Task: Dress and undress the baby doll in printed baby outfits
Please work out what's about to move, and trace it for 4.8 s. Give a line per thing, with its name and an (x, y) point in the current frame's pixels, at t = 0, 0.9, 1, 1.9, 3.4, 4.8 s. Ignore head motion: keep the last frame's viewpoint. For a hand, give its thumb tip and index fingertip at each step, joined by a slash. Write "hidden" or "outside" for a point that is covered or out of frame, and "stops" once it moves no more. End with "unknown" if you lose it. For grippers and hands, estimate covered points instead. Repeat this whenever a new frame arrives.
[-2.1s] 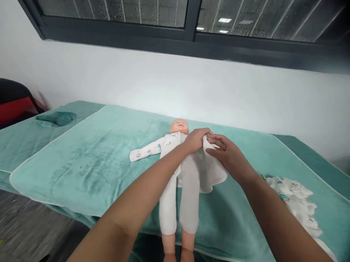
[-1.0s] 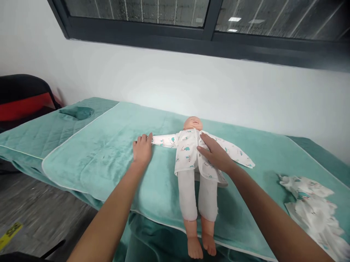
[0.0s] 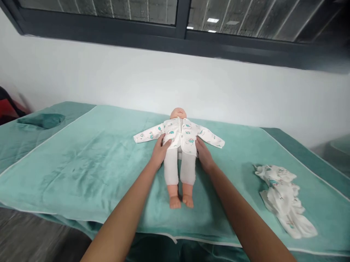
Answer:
baby doll: (180, 146) (183, 139) stops
printed baby pants: (283, 196) (276, 206) (275, 207) (134, 241) (174, 225) (187, 231)
left hand: (170, 140)/(167, 134) (164, 237)/(170, 221) (162, 236)/(168, 221) (129, 197)/(122, 185) (176, 170)/(178, 162) (190, 200)/(189, 193)

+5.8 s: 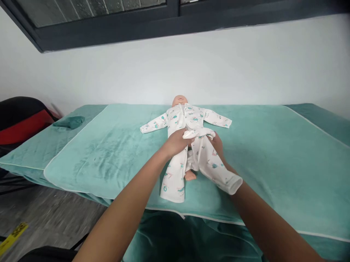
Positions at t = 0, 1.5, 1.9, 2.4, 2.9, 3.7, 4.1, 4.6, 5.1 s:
baby doll: (184, 124) (184, 124) (184, 124) (184, 124) (184, 124) (184, 124) (184, 124) (185, 134) (184, 134)
printed baby pants: (196, 156) (186, 148) (198, 162) (196, 159) (198, 160) (191, 150) (192, 152) (194, 174) (193, 173)
left hand: (195, 141)/(195, 140) (176, 158)/(175, 160) (179, 155)/(178, 149) (174, 124)/(171, 126) (184, 136)/(180, 134) (180, 130)/(177, 128) (177, 137)/(177, 137) (178, 178)/(176, 182) (173, 178)/(175, 182)
right hand: (204, 136)/(205, 136) (185, 132)/(186, 132) (187, 132)/(184, 130) (185, 144)/(184, 141) (182, 131)/(183, 130) (183, 138)/(179, 134) (181, 141)/(176, 137) (189, 156)/(187, 158) (187, 158)/(187, 159)

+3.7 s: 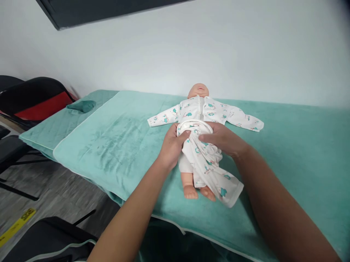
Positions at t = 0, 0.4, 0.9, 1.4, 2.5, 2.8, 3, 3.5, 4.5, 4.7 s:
baby doll: (199, 124) (199, 124) (200, 135) (199, 135) (200, 133) stops
printed baby shirt: (202, 111) (202, 111) (202, 111) (202, 111) (202, 111) (202, 111) (202, 111) (202, 111) (213, 116) (225, 118)
printed baby pants: (205, 158) (207, 162) (205, 189) (204, 188) (190, 166) (195, 164) (195, 165) (195, 167) (198, 166) (198, 168)
left hand: (194, 130)/(190, 126) (190, 138)/(189, 137) (183, 194)/(181, 195) (177, 189)/(179, 193) (177, 133)/(179, 132) (175, 132)/(176, 127) (177, 134)/(177, 129) (176, 130)/(175, 132) (174, 136)/(177, 140) (180, 143)/(180, 143)
right hand: (197, 140)/(191, 134) (194, 144)/(187, 137) (201, 163)/(198, 164) (198, 165)/(197, 166) (192, 159)/(190, 153) (195, 146)/(195, 146) (194, 147)/(192, 146) (193, 147)/(191, 147) (219, 123)/(218, 119) (250, 119)/(249, 114)

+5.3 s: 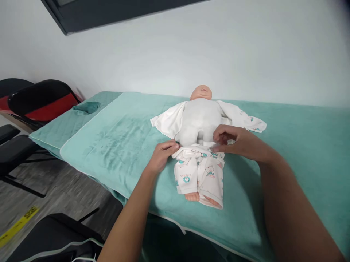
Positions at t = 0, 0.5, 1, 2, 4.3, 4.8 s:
baby doll: (201, 132) (201, 132) (201, 132) (201, 132) (200, 125) (202, 123)
printed baby pants: (200, 172) (200, 172) (200, 167) (201, 154) (202, 153) (205, 153)
left hand: (180, 147)/(180, 153) (185, 166)/(185, 156) (183, 161)/(178, 156) (186, 120)/(180, 124) (180, 125)/(180, 125) (181, 121)/(180, 121)
right hand: (211, 151)/(216, 145) (210, 155)/(214, 154) (211, 140)/(210, 139) (223, 121)/(217, 119) (215, 126)/(218, 121) (214, 126)/(216, 118)

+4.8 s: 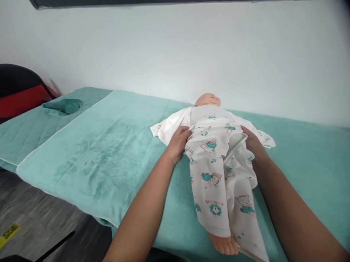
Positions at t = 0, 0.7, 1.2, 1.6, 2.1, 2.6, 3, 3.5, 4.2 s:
baby doll: (216, 137) (213, 137) (213, 137) (209, 133) (209, 133) (209, 133) (209, 133) (209, 134) (212, 133)
printed baby pants: (222, 173) (216, 169) (216, 170) (213, 169) (213, 167) (212, 166) (210, 165) (210, 164) (212, 165)
left hand: (192, 134)/(191, 133) (195, 129)/(196, 127) (197, 129)/(193, 129) (191, 122)/(190, 124) (192, 123)/(195, 116) (191, 118)/(187, 120) (188, 121)/(190, 118) (184, 132)/(186, 135) (195, 138)/(194, 132)
right hand: (229, 141)/(231, 131) (231, 136)/(229, 132) (229, 136)/(226, 133) (230, 128)/(231, 129) (215, 110)/(222, 114) (214, 112)/(219, 116) (214, 112)/(217, 114) (227, 132)/(225, 136) (226, 134)/(224, 133)

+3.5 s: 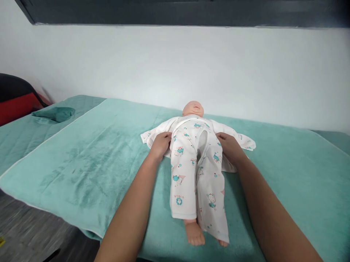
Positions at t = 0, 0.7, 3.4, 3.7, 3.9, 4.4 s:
left hand: (173, 138)/(174, 142) (182, 144)/(182, 138) (186, 132)/(185, 131) unknown

